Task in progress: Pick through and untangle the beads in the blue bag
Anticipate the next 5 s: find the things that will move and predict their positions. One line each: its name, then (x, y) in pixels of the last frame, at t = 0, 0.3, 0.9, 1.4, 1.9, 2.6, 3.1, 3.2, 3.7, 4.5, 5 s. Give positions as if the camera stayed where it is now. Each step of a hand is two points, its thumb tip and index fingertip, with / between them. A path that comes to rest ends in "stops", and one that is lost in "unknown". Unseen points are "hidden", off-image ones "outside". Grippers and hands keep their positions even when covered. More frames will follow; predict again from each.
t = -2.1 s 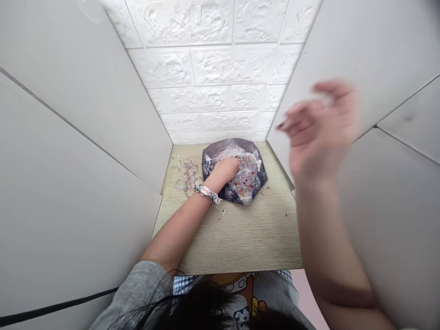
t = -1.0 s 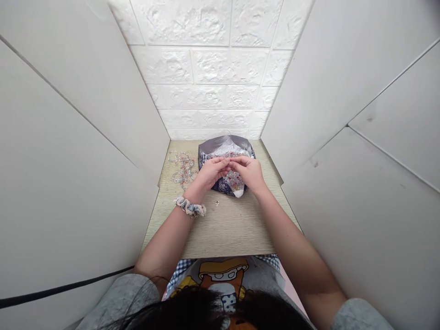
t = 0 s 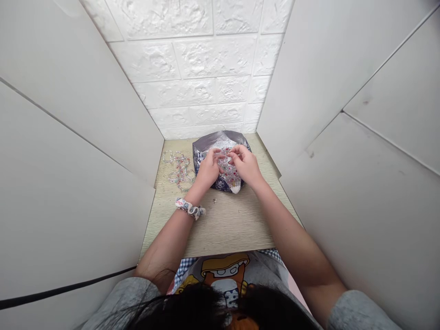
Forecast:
left hand: (218, 158)/(221, 151) (218, 156)/(220, 150) (222, 154)/(225, 157) (224, 158)/(228, 159) (223, 159)/(228, 156) (225, 158)/(229, 157) (225, 158)/(230, 157) (226, 158)/(229, 158) (226, 159)/(231, 161) (227, 157)/(221, 169) (228, 158)/(222, 168)

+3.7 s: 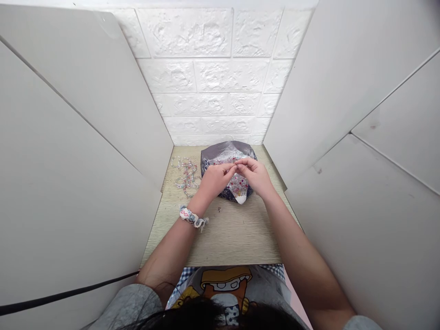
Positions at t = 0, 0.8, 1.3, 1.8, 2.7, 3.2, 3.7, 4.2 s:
left hand: (236, 168)/(239, 170) (236, 167)/(230, 178) (238, 168)/(231, 177) (237, 164)/(231, 176) (234, 171)/(236, 177) (233, 170)/(230, 163) (241, 170)/(241, 173) (230, 161)/(233, 167)
right hand: (237, 166)/(236, 166) (236, 169)/(233, 168) (237, 170)/(234, 170) (239, 168)/(235, 170) (243, 166)/(237, 168) (244, 164)/(238, 166) (242, 166)/(236, 168) (257, 163)/(250, 155)

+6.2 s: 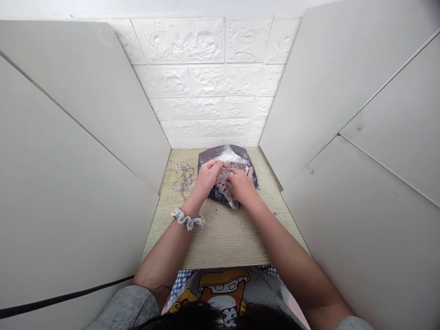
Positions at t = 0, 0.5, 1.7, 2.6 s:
left hand: (224, 164)/(227, 168) (224, 165)/(226, 171) (229, 167)/(229, 175) (230, 166)/(223, 178)
right hand: (231, 181)/(229, 185) (234, 167)/(230, 168) (232, 166)/(233, 165) (230, 168)/(228, 168)

